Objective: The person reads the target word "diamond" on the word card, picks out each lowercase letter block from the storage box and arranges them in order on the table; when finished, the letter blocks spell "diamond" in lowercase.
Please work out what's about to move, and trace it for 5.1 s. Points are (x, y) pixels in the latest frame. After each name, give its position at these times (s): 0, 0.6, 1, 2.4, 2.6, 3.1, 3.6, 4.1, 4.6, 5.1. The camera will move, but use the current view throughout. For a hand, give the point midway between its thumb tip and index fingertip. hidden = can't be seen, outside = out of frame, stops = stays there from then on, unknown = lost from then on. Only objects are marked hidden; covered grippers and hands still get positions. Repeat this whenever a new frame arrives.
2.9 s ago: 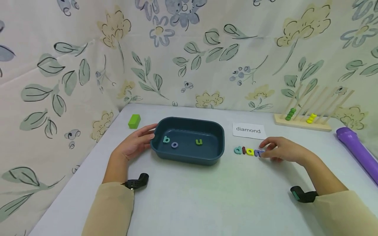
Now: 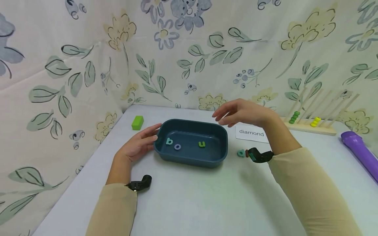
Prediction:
purple letter o block: (178, 147) (178, 147) (178, 147) (178, 147) (178, 147) (180, 147) (180, 148) (180, 144) (178, 134) (180, 128)
right hand: (217, 120) (198, 123) (190, 124) (178, 143) (177, 145) (179, 149) (179, 150) (179, 146) (178, 135) (178, 129)

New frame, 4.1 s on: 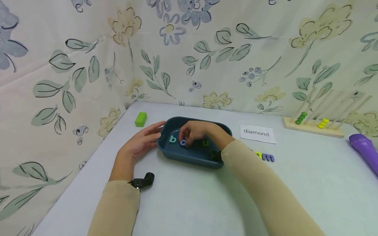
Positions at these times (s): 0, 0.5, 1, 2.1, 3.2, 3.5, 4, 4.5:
purple letter o block: (183, 142) (182, 132) (184, 126) (206, 114) (237, 121) (246, 128) (258, 139) (276, 145)
right hand: (183, 145) (182, 133) (182, 127) (203, 117) (234, 124) (244, 130) (255, 141) (273, 148)

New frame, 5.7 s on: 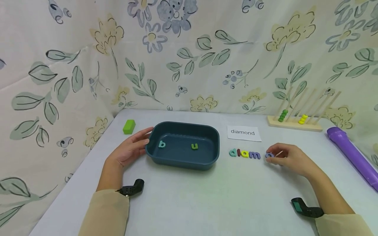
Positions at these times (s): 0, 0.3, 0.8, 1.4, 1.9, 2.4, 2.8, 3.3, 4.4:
right hand: (267, 157) (265, 158) (264, 159) (264, 158) (264, 158) (264, 157) (268, 153) (269, 141) (245, 125)

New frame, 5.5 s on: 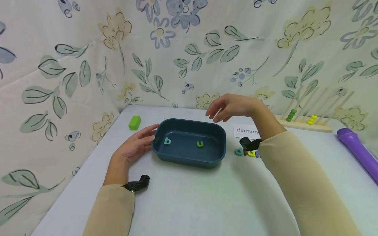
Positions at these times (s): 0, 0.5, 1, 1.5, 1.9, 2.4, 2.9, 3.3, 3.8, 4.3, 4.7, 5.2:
green letter n block: (200, 144) (200, 144) (200, 144) (200, 144) (200, 145) (201, 147) (198, 145) (197, 144) (192, 142) (191, 137) (192, 133) (195, 128)
right hand: (210, 118) (196, 123) (195, 133) (196, 141) (199, 143) (202, 148) (198, 147) (198, 146) (193, 143) (189, 138) (190, 135) (192, 131)

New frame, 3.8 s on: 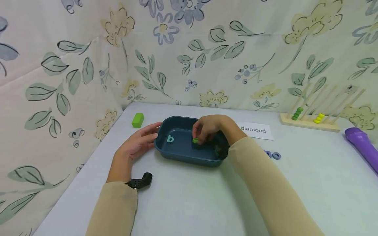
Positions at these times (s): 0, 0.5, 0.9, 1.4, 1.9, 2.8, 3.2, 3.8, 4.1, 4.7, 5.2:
green letter n block: (196, 140) (194, 135) (195, 132) (198, 127) (203, 124) (222, 121) (234, 120) (257, 126) (266, 129) (280, 134) (290, 138)
right hand: (197, 142) (192, 136) (193, 134) (196, 129) (200, 127) (221, 123) (233, 122) (256, 128) (266, 130) (280, 136) (290, 140)

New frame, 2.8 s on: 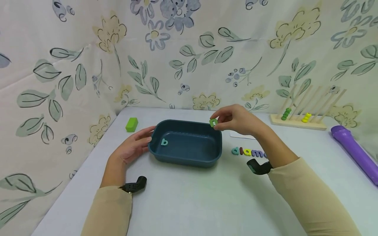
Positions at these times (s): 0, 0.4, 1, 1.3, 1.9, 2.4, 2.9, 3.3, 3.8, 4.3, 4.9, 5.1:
green letter n block: (213, 123) (225, 121) (246, 126) (255, 129) (268, 133) (278, 137) (281, 146) (281, 149) (279, 152) (277, 155) stops
right hand: (213, 125) (224, 123) (246, 128) (255, 130) (269, 135) (279, 139) (282, 147) (282, 151) (280, 154) stops

